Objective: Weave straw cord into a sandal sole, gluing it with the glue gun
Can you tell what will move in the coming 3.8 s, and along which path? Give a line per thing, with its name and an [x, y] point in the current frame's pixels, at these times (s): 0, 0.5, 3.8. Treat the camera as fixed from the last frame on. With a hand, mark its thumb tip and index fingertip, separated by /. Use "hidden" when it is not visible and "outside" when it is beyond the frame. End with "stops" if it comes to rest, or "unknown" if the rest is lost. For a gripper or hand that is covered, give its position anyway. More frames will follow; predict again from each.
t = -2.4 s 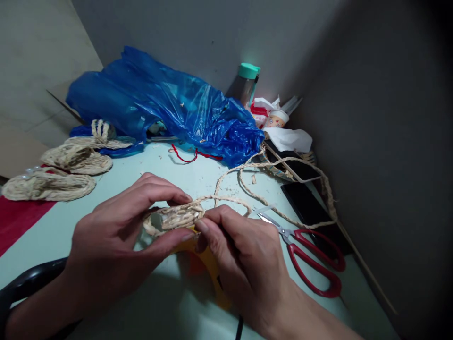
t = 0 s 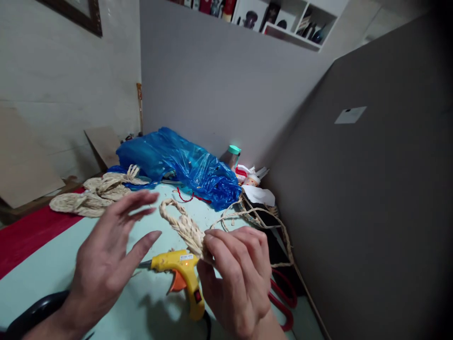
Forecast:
woven straw cord sole: [185, 228] [186, 222] [177, 242]
left hand: [159, 225]/[156, 198] [168, 211]/[187, 196] [186, 234]/[187, 231]
right hand: [208, 250]/[203, 239] [208, 236]/[203, 228] unknown

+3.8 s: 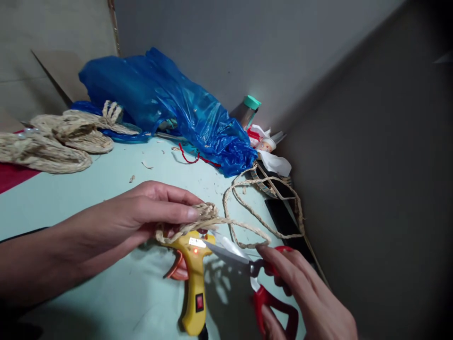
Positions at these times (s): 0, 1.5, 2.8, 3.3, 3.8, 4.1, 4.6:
woven straw cord sole: [190, 219] [194, 221] [197, 221] [198, 225] [201, 226] [197, 223] [194, 222]
red-handled scissors: hidden [272, 223] [282, 230] stops
left hand: [206, 210]/[202, 204] [211, 215]/[213, 196] [215, 219]/[211, 213] [209, 223]/[213, 222] [215, 222]/[212, 223] [213, 219]/[212, 219] [219, 231]/[209, 217]

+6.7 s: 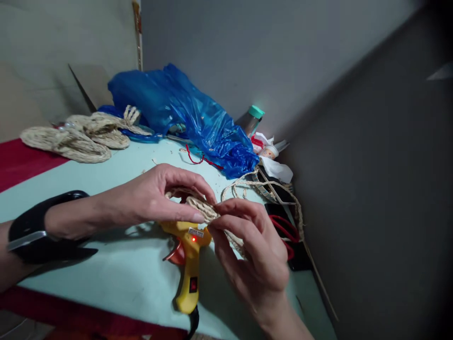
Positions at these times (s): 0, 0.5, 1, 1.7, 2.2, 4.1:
woven straw cord sole: [197, 207] [221, 201] [217, 215] [203, 231] [189, 219] [108, 133]
left hand: [210, 216]/[217, 207] [139, 170]/[139, 155] unknown
right hand: [218, 228]/[211, 224] [242, 243]/[233, 243] [232, 273]/[222, 265] [199, 309]/[193, 284] [236, 291]/[242, 312] [221, 274]/[218, 286]

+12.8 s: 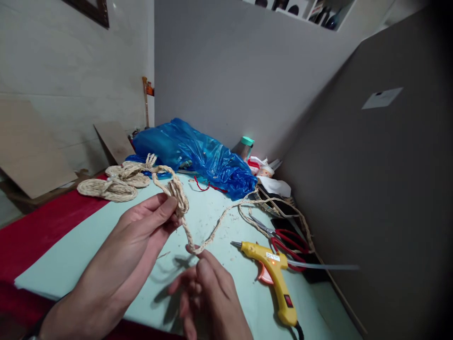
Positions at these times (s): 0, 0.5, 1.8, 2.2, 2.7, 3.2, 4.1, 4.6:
woven straw cord sole: [176, 192] [167, 202] [203, 232] [204, 235] [212, 237] [223, 242] [220, 251] [249, 232]
left hand: [187, 199]/[180, 199] [180, 212]/[181, 201] [208, 237]/[216, 231] [209, 242]/[218, 237] [209, 241]/[217, 235] unknown
right hand: [202, 251]/[185, 252] [211, 220]/[209, 231] [218, 218]/[220, 233] [214, 224]/[220, 227] [216, 235]/[219, 238] [235, 236]/[235, 243] [231, 261]/[231, 260] [257, 239]/[258, 250]

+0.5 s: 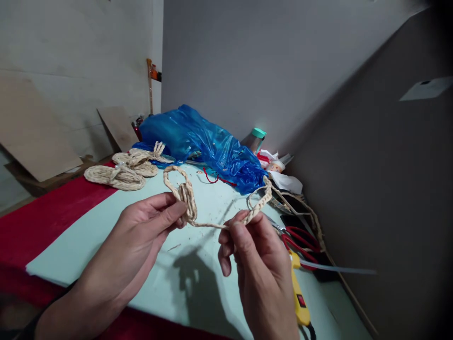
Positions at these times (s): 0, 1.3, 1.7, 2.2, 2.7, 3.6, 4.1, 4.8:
woven straw cord sole: [184, 195] [222, 229] [223, 233] [232, 236] [246, 242] [244, 253] [274, 233] [257, 253]
left hand: [197, 207]/[198, 195] [226, 235]/[234, 229] [228, 240]/[236, 235] [230, 240]/[237, 234] unknown
right hand: [235, 219]/[230, 229] [240, 216]/[241, 232] [235, 221]/[240, 224] [238, 234]/[239, 237] [260, 236]/[259, 243] [257, 265]/[257, 264] [285, 241]/[284, 252] [278, 257]/[275, 267]

